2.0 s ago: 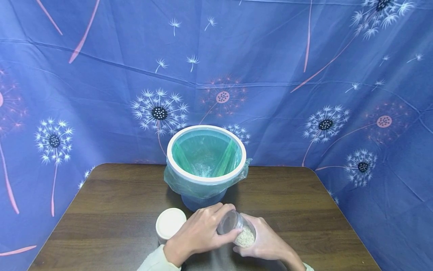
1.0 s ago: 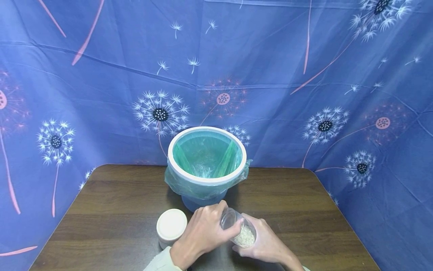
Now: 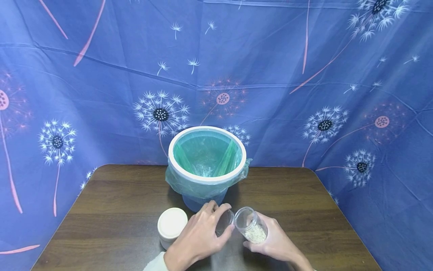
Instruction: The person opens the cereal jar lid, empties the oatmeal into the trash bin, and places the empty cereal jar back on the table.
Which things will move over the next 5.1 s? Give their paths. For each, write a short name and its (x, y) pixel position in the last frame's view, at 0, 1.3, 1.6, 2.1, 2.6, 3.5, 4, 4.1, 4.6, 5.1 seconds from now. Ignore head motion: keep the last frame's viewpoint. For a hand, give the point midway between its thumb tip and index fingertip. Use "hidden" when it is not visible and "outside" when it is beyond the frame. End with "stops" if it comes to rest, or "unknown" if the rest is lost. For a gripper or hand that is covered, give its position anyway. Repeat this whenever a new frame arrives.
clear plastic cereal jar: (252, 227) (261, 208) (261, 205) (263, 200) (263, 197) (266, 185) (268, 174) (268, 171) (265, 163) (262, 158)
clear round jar lid: (225, 222) (223, 232) stops
left hand: (235, 218) (229, 236) (231, 237) (230, 232) (217, 224) (167, 149) (178, 153) stops
right hand: (248, 236) (258, 213) (261, 212) (263, 207) (262, 202) (265, 190) (270, 177) (270, 174) (266, 165) (262, 160)

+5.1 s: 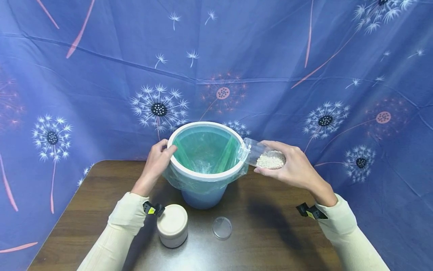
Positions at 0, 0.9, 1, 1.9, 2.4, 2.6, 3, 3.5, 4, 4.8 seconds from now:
clear plastic cereal jar: (262, 155) (259, 151) (258, 151) (253, 149) (250, 148) (248, 148) (245, 148) stops
right hand: (263, 157) (260, 153) (259, 152) (254, 152) (252, 150) (251, 150) (247, 149) stops

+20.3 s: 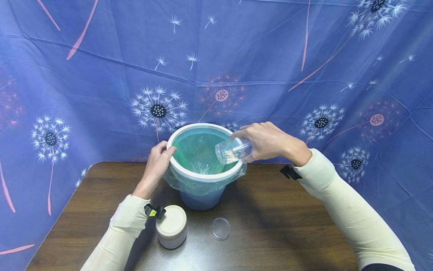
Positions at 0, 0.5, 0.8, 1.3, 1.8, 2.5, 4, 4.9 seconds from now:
clear plastic cereal jar: (233, 150) (233, 151) (232, 150) (233, 149) (230, 150) (231, 149) (227, 142) (229, 145)
right hand: (240, 151) (240, 151) (240, 150) (243, 151) (240, 150) (239, 149) (234, 143) (235, 145)

